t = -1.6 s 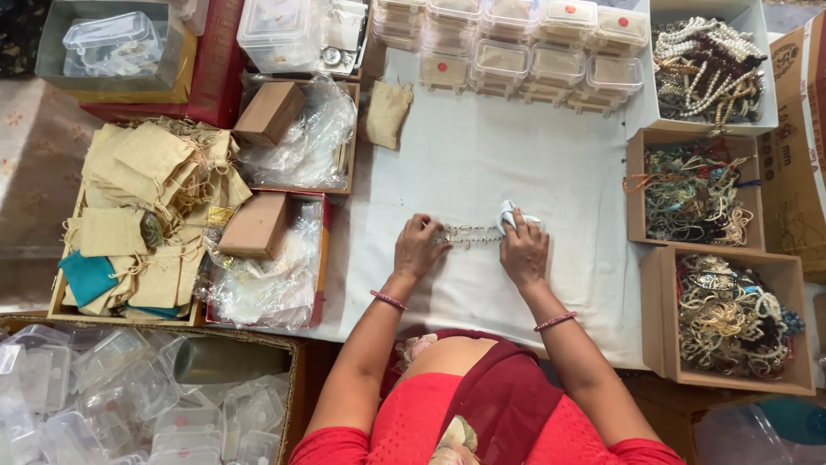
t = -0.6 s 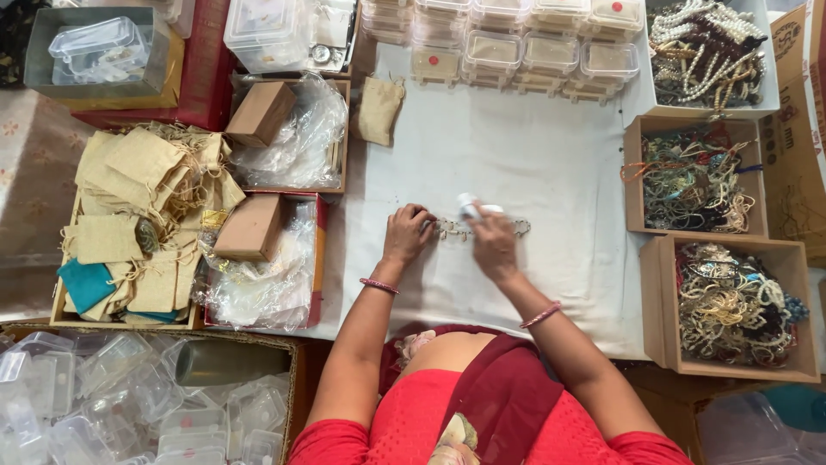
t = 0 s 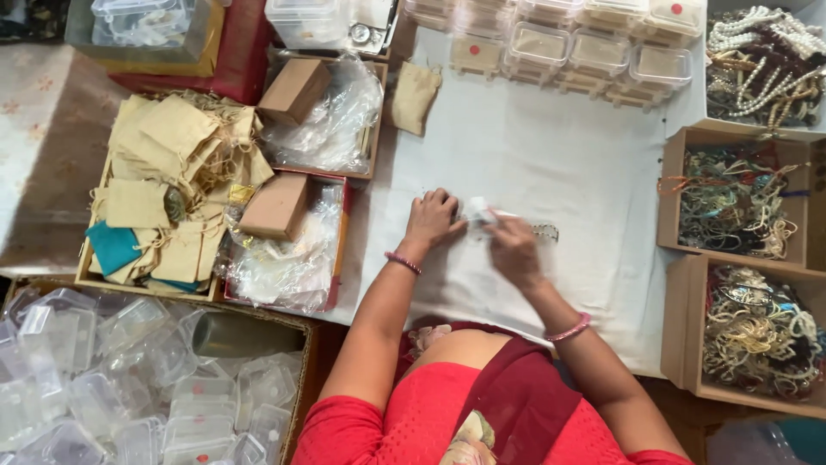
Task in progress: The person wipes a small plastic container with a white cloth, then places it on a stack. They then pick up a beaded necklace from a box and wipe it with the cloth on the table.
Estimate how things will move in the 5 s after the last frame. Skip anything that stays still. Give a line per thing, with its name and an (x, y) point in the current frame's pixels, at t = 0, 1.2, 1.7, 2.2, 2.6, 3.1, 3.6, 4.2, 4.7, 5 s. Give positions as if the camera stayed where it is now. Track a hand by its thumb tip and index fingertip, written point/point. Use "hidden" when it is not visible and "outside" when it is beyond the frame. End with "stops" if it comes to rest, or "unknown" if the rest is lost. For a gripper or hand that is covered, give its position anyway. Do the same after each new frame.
white wiping cloth: (483, 216) (533, 214) (489, 217) (515, 196) (523, 211) (484, 216) (516, 193) (566, 197) (528, 213) (518, 196)
beaded necklace: (532, 231) (493, 224) (503, 225) (485, 221) (491, 219) (511, 221) (488, 216) (503, 218) (489, 223) (492, 223)
right hand: (494, 237)/(482, 226) (536, 231)/(526, 221) (497, 240)/(481, 225) (518, 217)/(504, 203) (531, 229)/(520, 219) (488, 234)/(475, 221) (520, 213)/(510, 202) (570, 214)/(562, 198) (533, 228)/(519, 220) (523, 214)/(510, 204)

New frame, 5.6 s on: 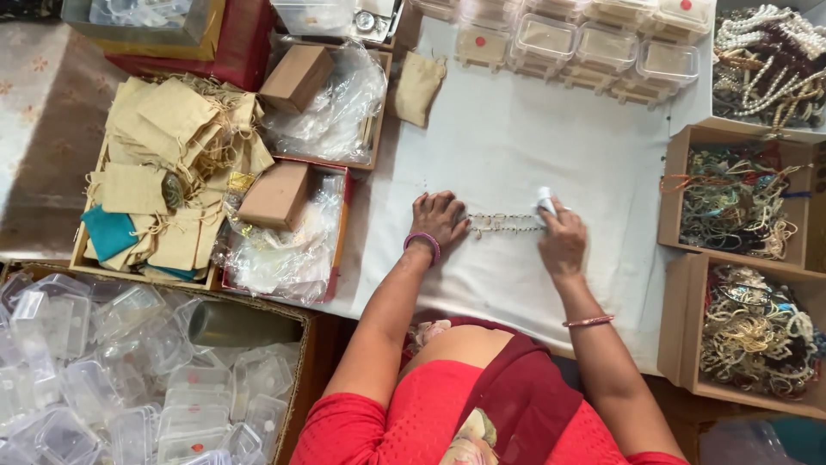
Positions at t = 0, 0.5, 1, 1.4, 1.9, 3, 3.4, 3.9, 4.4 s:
white wiping cloth: (547, 201) (454, 200) (451, 198) (447, 206) (421, 216) (422, 212) (487, 218) (539, 199) (552, 212)
beaded necklace: (505, 223) (523, 225) (522, 223) (521, 223) (514, 222) (514, 226) (531, 226) (503, 220) (498, 217)
left hand: (466, 222)/(462, 205) (464, 217)/(459, 202) (456, 209)/(450, 197) (445, 205)/(452, 186) (418, 177)/(454, 185) (470, 224)/(455, 208) (477, 224)/(461, 196) (474, 218)/(459, 200) (454, 216)/(458, 210)
right hand: (551, 225)/(541, 211) (444, 244)/(452, 201) (445, 247)/(449, 204) (442, 249)/(442, 205) (421, 268)/(415, 220) (422, 256)/(420, 212) (493, 234)/(483, 219) (534, 221)/(531, 209) (540, 220)/(538, 212)

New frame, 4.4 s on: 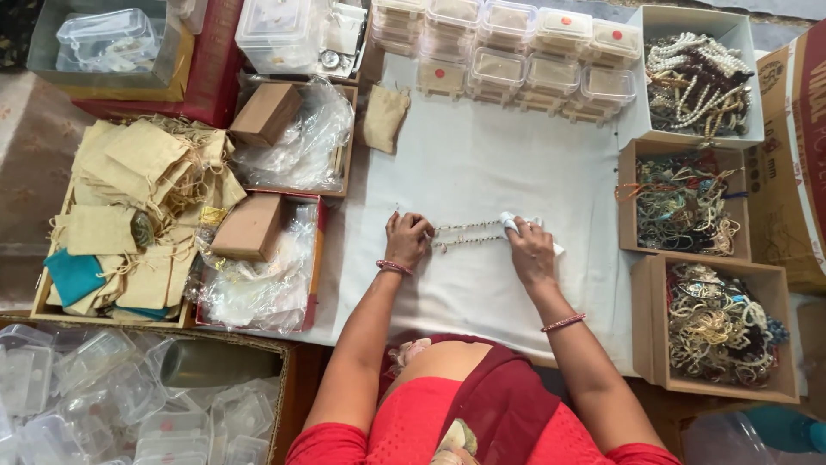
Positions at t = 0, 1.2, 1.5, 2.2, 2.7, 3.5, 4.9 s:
white wiping cloth: (518, 226) (510, 213) (465, 238) (523, 211) (517, 210) (476, 227) (480, 232)
beaded necklace: (469, 234) (468, 227) (478, 221) (474, 228) (460, 233) (506, 245) (499, 233)
left hand: (426, 236)/(430, 230) (435, 242)/(439, 216) (434, 244)/(437, 218) (433, 246)/(428, 236) (423, 236)/(422, 230) (448, 263)/(442, 253) (441, 254)/(439, 244)
right hand: (508, 234)/(505, 227) (505, 226)/(495, 214) (478, 251)/(458, 242) (522, 230)/(520, 215) (509, 215)/(506, 213) (463, 240)/(460, 226) (467, 247)/(468, 233)

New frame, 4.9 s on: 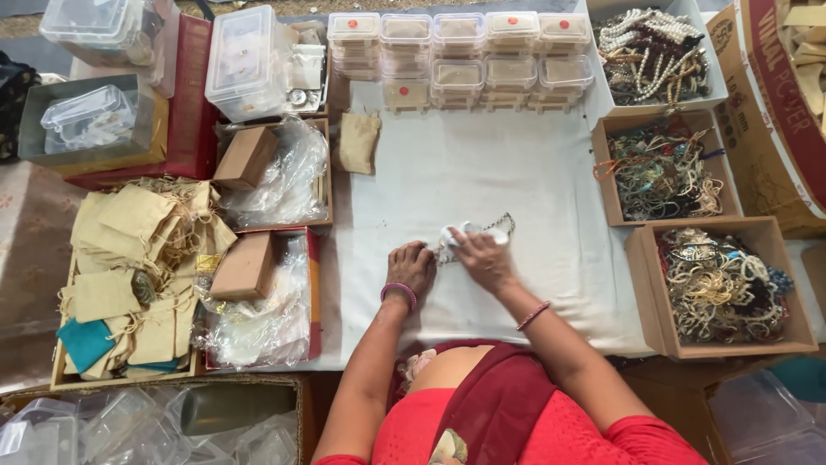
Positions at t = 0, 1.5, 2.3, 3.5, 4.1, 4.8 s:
white wiping cloth: (466, 235) (506, 221) (511, 231) (473, 247) (457, 242) (455, 244)
beaded necklace: (484, 232) (464, 247) (468, 246) (483, 241) (502, 238) (500, 241)
right hand: (456, 252)/(454, 238) (498, 232)/(487, 224) (512, 245)/(499, 237) (478, 264)/(465, 258) (456, 253)/(445, 244) (463, 254)/(446, 244)

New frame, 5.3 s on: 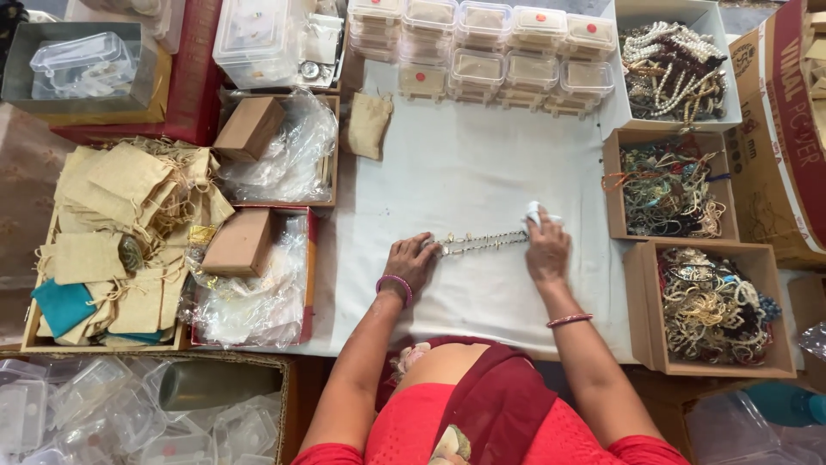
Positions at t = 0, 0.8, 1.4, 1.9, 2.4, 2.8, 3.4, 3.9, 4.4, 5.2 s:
white wiping cloth: (537, 214) (457, 240) (552, 217) (529, 220) (487, 232) (516, 224) (537, 226) (525, 237) (530, 235) (525, 250)
beaded necklace: (483, 242) (501, 238) (482, 240) (480, 238) (465, 238) (474, 244) (478, 245) (475, 243) (480, 245) (466, 252)
left hand: (430, 256)/(436, 245) (430, 255)/(433, 239) (431, 257)/(433, 238) (433, 256)/(434, 236) (432, 256)/(435, 243) (432, 258)/(435, 243) (430, 257)/(431, 244) (429, 257)/(431, 246) (438, 251)/(435, 242) (423, 242)/(420, 248)
right hand: (533, 231)/(523, 219) (455, 257)/(445, 249) (545, 235)/(540, 222) (523, 238)/(513, 231) (487, 251)/(476, 243) (521, 247)/(506, 229) (525, 242)/(519, 230) (527, 253)/(518, 242) (525, 254)/(522, 242) (517, 271)/(514, 256)

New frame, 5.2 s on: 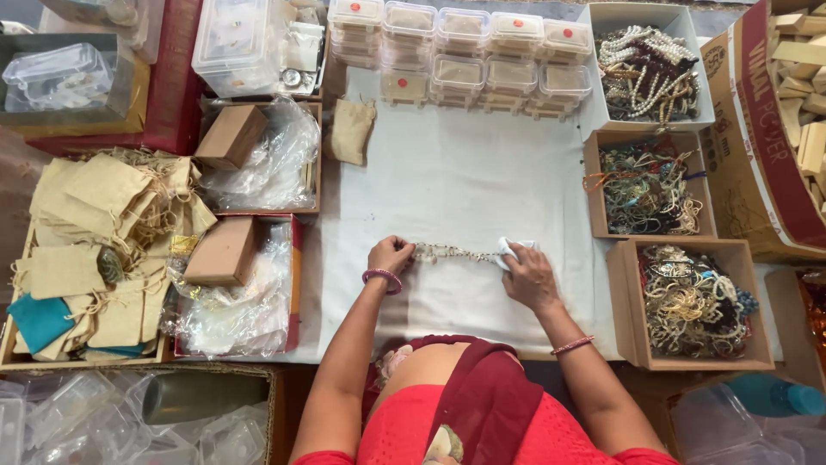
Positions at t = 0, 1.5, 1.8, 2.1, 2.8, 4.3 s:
white wiping cloth: (514, 251) (453, 241) (514, 221) (435, 231) (438, 243) (433, 233)
beaded necklace: (456, 253) (477, 237) (460, 240) (479, 233) stops
left hand: (413, 245)/(410, 250) (419, 247)/(411, 238) (421, 247)/(413, 238) (419, 247)/(413, 238) (418, 247)/(412, 239) (417, 255)/(410, 231)
right hand: (507, 271)/(504, 257) (450, 260)/(442, 249) (506, 238)/(497, 230) (446, 243)/(432, 234) (439, 264)/(427, 253) (442, 248)/(421, 235)

